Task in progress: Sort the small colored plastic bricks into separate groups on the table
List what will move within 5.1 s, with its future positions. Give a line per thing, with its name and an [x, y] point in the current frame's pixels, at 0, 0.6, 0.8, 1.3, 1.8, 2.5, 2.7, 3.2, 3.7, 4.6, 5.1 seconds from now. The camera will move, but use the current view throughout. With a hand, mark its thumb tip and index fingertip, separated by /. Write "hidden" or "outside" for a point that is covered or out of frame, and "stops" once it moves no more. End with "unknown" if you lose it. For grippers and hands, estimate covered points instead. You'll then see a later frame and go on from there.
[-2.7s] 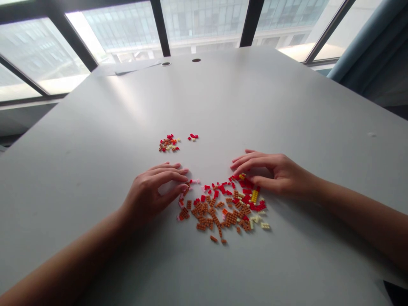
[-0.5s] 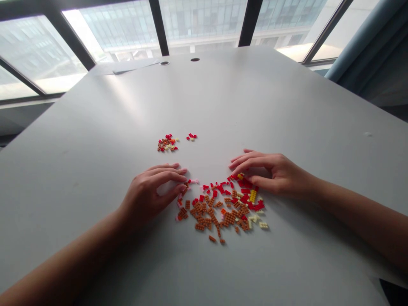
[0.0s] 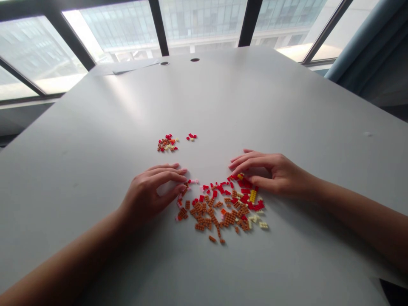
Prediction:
right hand: [247, 180]/[234, 178] [247, 180]/[234, 178] [248, 180]/[234, 178] [248, 180]/[234, 178] [249, 180]/[234, 178] [249, 180]/[234, 179] [248, 180]/[234, 179] [248, 180]/[234, 179] [248, 180]/[234, 179] [249, 179]/[234, 179] [241, 188]/[228, 178]

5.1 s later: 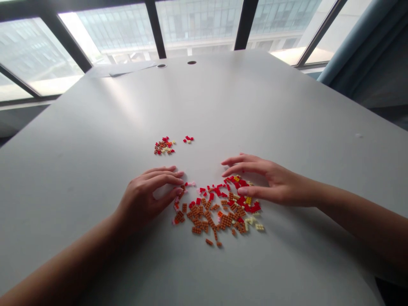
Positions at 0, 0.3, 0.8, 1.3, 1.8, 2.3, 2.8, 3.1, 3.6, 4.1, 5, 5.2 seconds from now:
right hand: [237, 189]/[225, 180] [233, 205]/[219, 179] [237, 197]/[238, 201] [230, 203]/[233, 205] [237, 194]/[234, 198] [239, 186]/[239, 190] [235, 196]/[234, 198] [233, 184]/[224, 184] [259, 167]/[232, 179] [264, 168]/[231, 177] [250, 181]/[248, 187] [246, 184]/[247, 186]

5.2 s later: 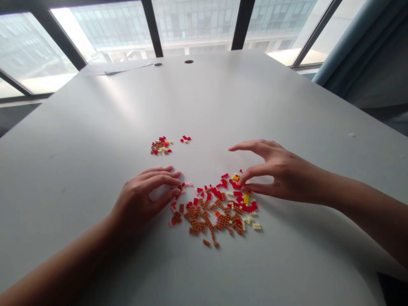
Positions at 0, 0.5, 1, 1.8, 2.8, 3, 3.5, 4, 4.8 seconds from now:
right hand: [243, 185]/[245, 186] [244, 175]/[242, 176] [243, 173]/[245, 175] [250, 177]/[250, 179] [247, 198]/[250, 201] [248, 212]/[250, 208] [235, 209]/[239, 212] [234, 195]/[233, 198] [245, 187]/[225, 179]

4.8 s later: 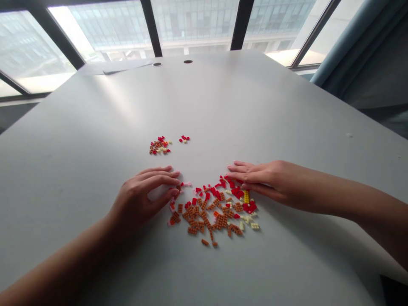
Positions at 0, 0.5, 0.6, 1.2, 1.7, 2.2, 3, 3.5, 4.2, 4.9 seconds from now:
small brown brick: hidden hidden hidden [217, 158] [203, 134] stops
small brown brick: hidden hidden hidden hidden hidden hidden [209, 205] [216, 141] [210, 137] [210, 137]
right hand: [244, 187]/[223, 179] [231, 200]/[230, 206] [227, 203]/[230, 210] [220, 157]/[218, 160] [206, 128]/[203, 129] [201, 186]/[196, 188] [211, 204]/[208, 204] [218, 141]/[218, 142] [230, 156]/[225, 159] [244, 178]/[242, 183]

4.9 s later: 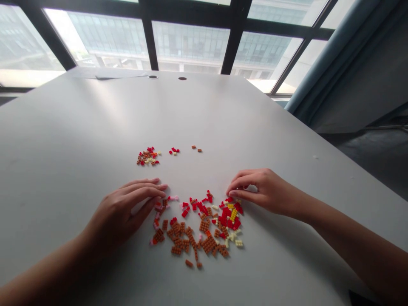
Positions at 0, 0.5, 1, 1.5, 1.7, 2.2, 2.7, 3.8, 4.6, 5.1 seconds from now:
small red brick: [229, 196] [219, 170] [198, 151] stops
small red brick: hidden hidden hidden hidden hidden [227, 200] [198, 152] [193, 152] stops
small yellow brick: [231, 207] [231, 207] [231, 207] [231, 207] [231, 207] [231, 207] [231, 207] [226, 206] [198, 154] [197, 153]
right hand: [230, 192]/[228, 198] [220, 171]/[220, 172] [201, 152]/[199, 151] [234, 200]/[235, 201] [234, 207]/[235, 211] [231, 197]/[230, 201] [201, 152]/[199, 153] [230, 206]/[228, 211] [202, 155]/[197, 157] [235, 220]/[240, 229]

